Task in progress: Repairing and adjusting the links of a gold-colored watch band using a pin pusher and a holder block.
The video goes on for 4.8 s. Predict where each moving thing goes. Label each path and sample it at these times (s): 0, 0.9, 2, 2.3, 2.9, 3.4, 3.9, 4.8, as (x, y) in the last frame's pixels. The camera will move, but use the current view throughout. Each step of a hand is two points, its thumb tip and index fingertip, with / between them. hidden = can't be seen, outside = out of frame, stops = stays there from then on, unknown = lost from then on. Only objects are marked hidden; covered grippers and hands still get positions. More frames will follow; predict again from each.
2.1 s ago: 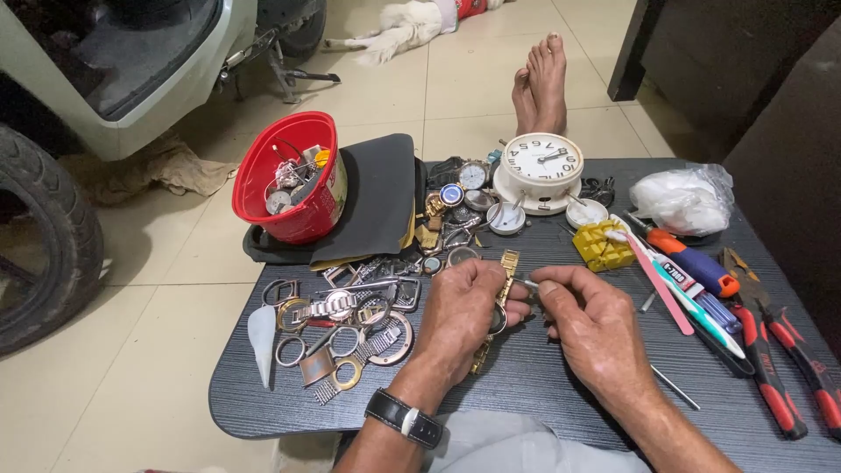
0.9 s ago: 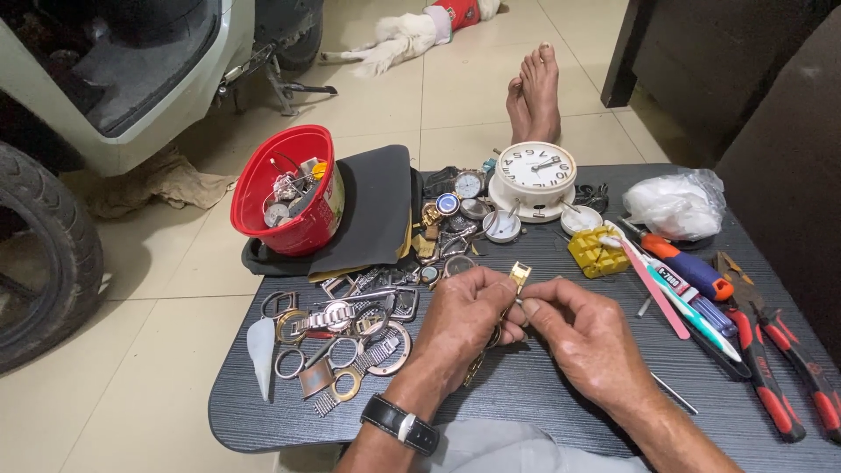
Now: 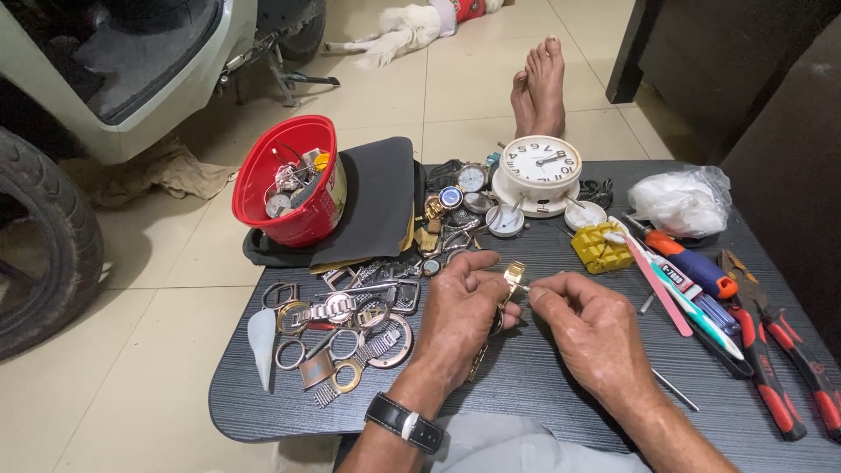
gold watch with metal link band: (502, 307) (503, 305) (503, 302) (504, 302) (506, 297) (506, 297) (525, 302) (531, 298)
thin metal pin pusher: (524, 288) (527, 289) (527, 288) (526, 290) (527, 289) (527, 289) (558, 282) (572, 284)
left hand: (504, 287)/(498, 258) (505, 288)/(493, 256) (507, 286)/(478, 251) (508, 287)/(484, 251) (507, 286)/(486, 254) (506, 288)/(485, 254) (519, 309)/(502, 263) (520, 304)/(526, 317)
right hand: (539, 299)/(531, 301) (541, 300)/(533, 304) (543, 298)/(535, 304) (541, 301)/(533, 305) (541, 300)/(533, 305) (541, 301)/(533, 306) (534, 299)/(538, 272) (540, 293)/(543, 271)

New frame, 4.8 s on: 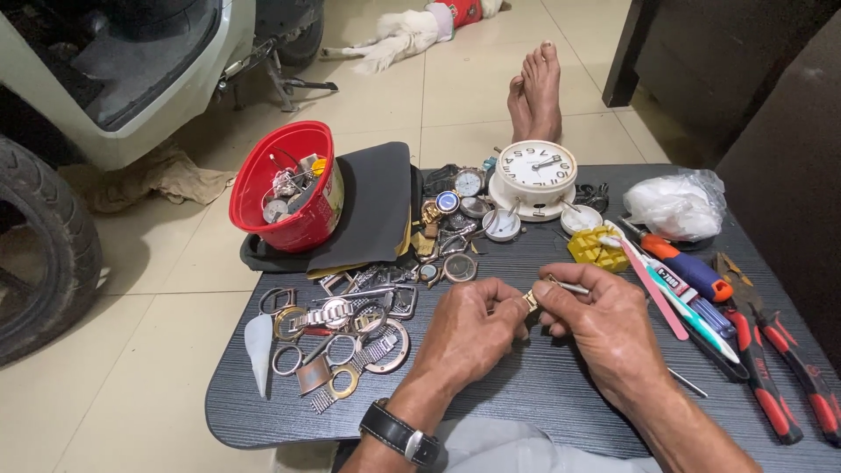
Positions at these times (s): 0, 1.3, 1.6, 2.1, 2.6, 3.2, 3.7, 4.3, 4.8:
gold watch with metal link band: (530, 301) (513, 274) stops
thin metal pin pusher: (570, 286) (528, 285) stops
left hand: (519, 307)/(525, 319) (505, 287)/(514, 296) (508, 287)/(516, 300) (505, 287)/(514, 297) (510, 290)/(516, 301) stops
right hand: (539, 296)/(542, 273) (544, 296)/(537, 292) (542, 299)/(534, 294) (542, 296)/(535, 294) (537, 300)/(524, 294) stops

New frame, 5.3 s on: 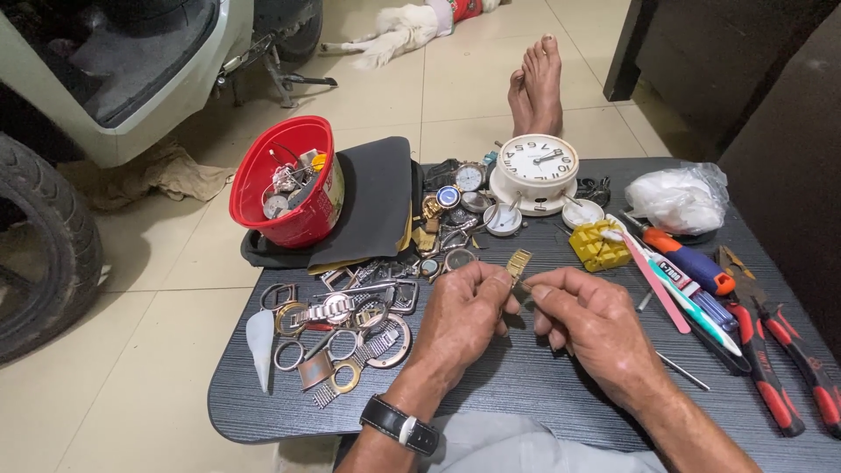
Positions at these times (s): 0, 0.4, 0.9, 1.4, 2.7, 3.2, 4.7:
right hand: (541, 295)/(522, 296) (544, 291)/(523, 292) (543, 292)/(523, 291) (543, 291)/(524, 290) (539, 295)/(523, 290) (540, 299)/(525, 298) (541, 294)/(536, 285)

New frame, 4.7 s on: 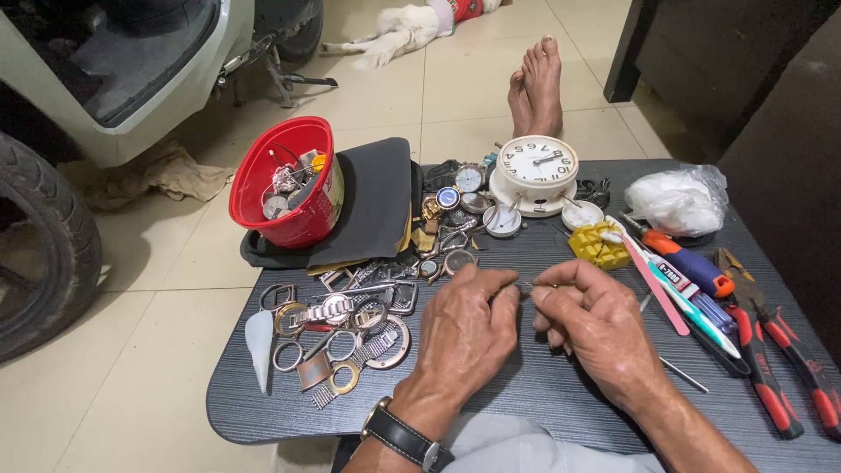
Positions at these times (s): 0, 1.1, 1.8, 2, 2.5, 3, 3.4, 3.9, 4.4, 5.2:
gold watch with metal link band: hidden (514, 278) (495, 265) (495, 264) (494, 264) (497, 265) (493, 262) (501, 247) (507, 284) (509, 287)
yellow plastic holder block: (598, 246) (598, 246) (598, 246) (598, 246) (598, 246) (596, 249) (587, 253) (520, 281) (516, 294) (516, 297)
left hand: (505, 292)/(510, 281) (512, 290)/(524, 298) (491, 275)/(499, 283) (491, 272)/(499, 286) (492, 271)/(498, 286) (495, 274)/(500, 286) (493, 276)/(503, 274) (492, 258)/(495, 252) (505, 295)/(506, 290) (504, 298)/(503, 294)
right hand: (540, 297)/(535, 287) (574, 274)/(570, 251) (682, 262)/(686, 238) (647, 256)/(661, 239) (650, 256)/(655, 229) (594, 265)/(614, 236) (587, 268)/(601, 236) (523, 311)/(530, 248) (527, 302)/(514, 277) (539, 293)/(537, 251)

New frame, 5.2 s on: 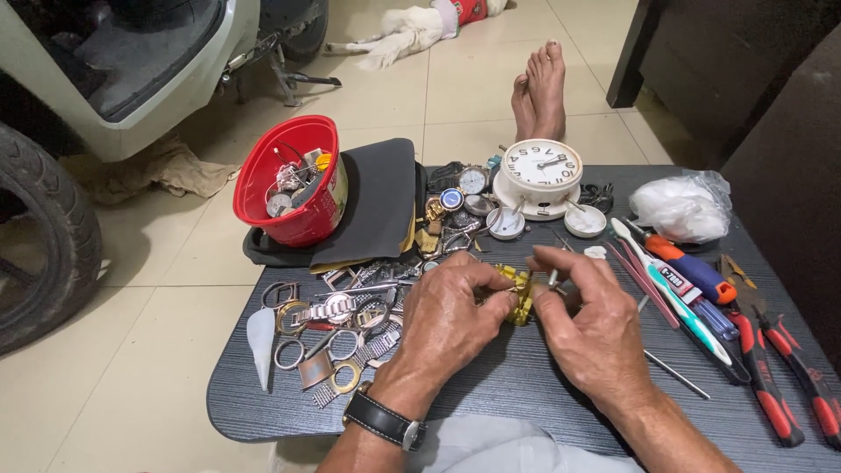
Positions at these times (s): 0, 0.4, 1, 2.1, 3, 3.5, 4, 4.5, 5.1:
left hand: (505, 299)/(504, 294) (508, 299)/(508, 294) (508, 300)/(506, 294) (508, 304)/(510, 288) (499, 286)/(509, 293) (497, 278)/(501, 302) (497, 292)/(512, 289) (507, 303)/(515, 292) (511, 303)/(518, 292)
right hand: (540, 295)/(538, 253) (530, 294)/(532, 264) (557, 266)/(544, 258) (539, 268)/(534, 294) (563, 260)/(546, 276) (550, 271)/(547, 265) (546, 262)/(539, 275) (542, 262)/(535, 278) (539, 266)/(533, 280)

